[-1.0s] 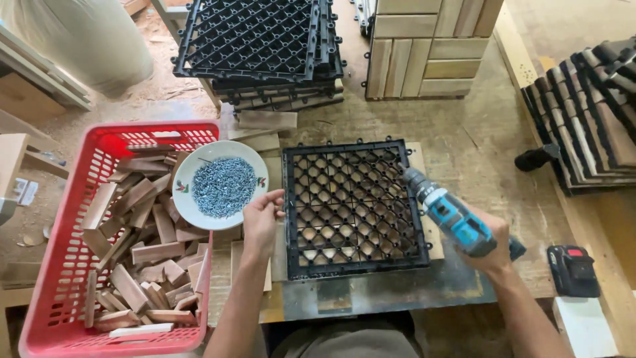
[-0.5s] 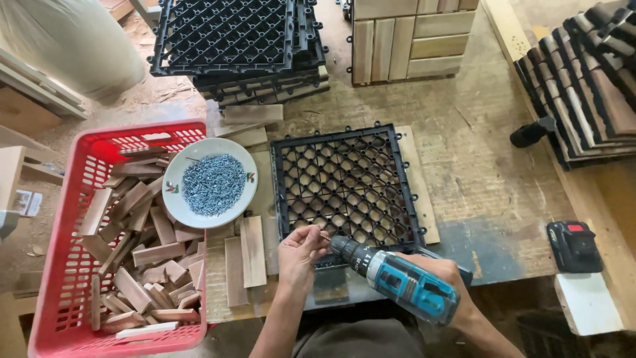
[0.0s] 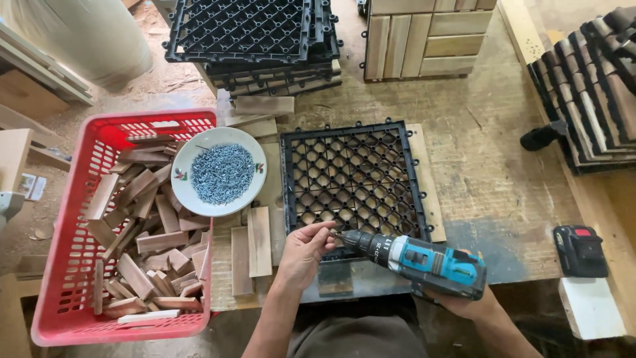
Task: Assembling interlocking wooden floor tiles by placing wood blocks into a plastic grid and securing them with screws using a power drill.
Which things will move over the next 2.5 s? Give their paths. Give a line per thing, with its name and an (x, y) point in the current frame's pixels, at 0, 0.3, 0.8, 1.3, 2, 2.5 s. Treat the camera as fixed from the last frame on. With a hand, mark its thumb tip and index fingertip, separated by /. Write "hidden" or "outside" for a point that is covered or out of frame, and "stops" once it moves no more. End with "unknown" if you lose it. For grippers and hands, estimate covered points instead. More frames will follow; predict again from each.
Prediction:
blue cordless power drill: (427, 264) (429, 262) (457, 255) (530, 184) (478, 154) (458, 144)
small metal screw: (333, 234) (334, 234) (381, 200) (429, 164) hidden hidden
left hand: (328, 229)/(333, 222) (326, 229)/(332, 228) (365, 227)/(367, 227) (418, 199)/(406, 141) stops
right hand: (415, 280)/(411, 250) (414, 275)/(411, 247) (445, 269)/(442, 244) (520, 208)/(518, 185) (473, 178)/(482, 167) (467, 161)/(468, 152)

